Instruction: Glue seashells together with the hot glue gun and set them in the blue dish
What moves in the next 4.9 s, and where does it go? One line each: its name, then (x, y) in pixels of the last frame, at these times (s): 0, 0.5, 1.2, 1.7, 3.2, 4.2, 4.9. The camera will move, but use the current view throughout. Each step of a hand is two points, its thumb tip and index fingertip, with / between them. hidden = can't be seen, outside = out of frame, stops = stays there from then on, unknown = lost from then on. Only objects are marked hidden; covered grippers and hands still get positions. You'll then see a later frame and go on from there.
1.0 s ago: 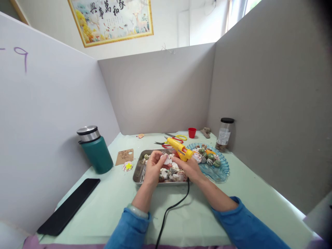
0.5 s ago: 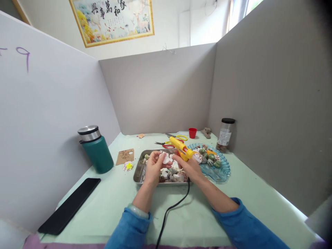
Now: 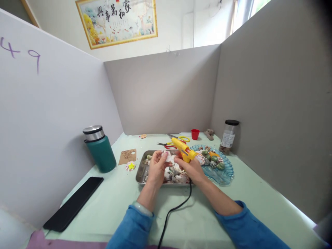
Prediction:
yellow hot glue gun: (185, 149) (189, 146) (187, 150) (187, 148) (174, 159) stops
pale pink and white seashell piece: (168, 156) (174, 157) (175, 162) (175, 161) (158, 155) stops
left hand: (168, 154)/(163, 154) (175, 159)/(171, 154) (173, 159)/(174, 159) (172, 158)/(174, 159) (159, 154)/(160, 156) stops
right hand: (175, 158)/(176, 154) (179, 155)/(180, 151) (179, 156)/(179, 154) (179, 155)/(179, 153) (174, 166)/(174, 168) stops

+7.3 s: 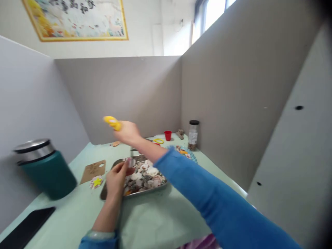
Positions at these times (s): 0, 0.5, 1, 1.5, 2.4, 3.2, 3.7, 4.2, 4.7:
yellow hot glue gun: (113, 122) (124, 136) (136, 149) (147, 161) (145, 165) stops

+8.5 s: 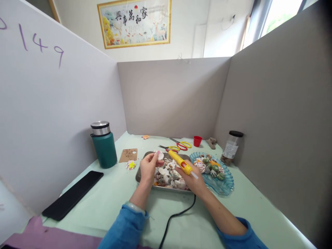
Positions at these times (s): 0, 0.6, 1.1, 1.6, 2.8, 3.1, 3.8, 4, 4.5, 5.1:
yellow hot glue gun: (181, 161) (166, 173) stops
pale pink and white seashell piece: (160, 156) (161, 154) (170, 160) (174, 160) (169, 159) stops
left hand: (159, 153)/(159, 155) (160, 154)/(160, 153) (169, 166)/(165, 163) unknown
right hand: (177, 168)/(180, 169) (170, 172)/(171, 165) (174, 160)/(174, 166) (178, 160)/(178, 165) (173, 159)/(174, 164) (173, 159)/(174, 165) (171, 161)/(171, 166) (171, 160)/(172, 161) (174, 160)/(172, 164) (171, 162)/(172, 169)

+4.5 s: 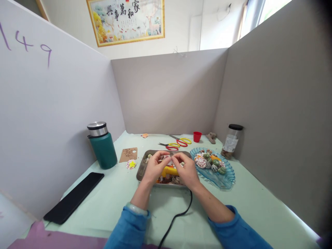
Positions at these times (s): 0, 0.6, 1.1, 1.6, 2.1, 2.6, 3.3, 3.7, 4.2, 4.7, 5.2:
right hand: (174, 157)/(173, 161) (171, 159)/(172, 166) (171, 159)/(173, 165) (173, 159)/(171, 162) (172, 160)/(173, 168) (173, 159)/(174, 168) (172, 161)/(174, 169) (174, 159)/(175, 168) (173, 159)/(174, 169) (173, 158)/(174, 168) (170, 161)/(173, 171)

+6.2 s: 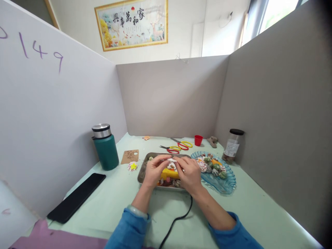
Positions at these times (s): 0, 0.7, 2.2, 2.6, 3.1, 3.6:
left hand: (169, 161)/(170, 158) (168, 159)/(169, 163) (171, 161)/(169, 166) (170, 161)/(169, 161) (171, 162)/(172, 162) (170, 160)/(171, 159)
right hand: (176, 162)/(173, 159) (174, 165)/(178, 174) (176, 163)/(178, 172) (175, 162)/(175, 170) (171, 165)/(171, 173) (171, 163)/(171, 172)

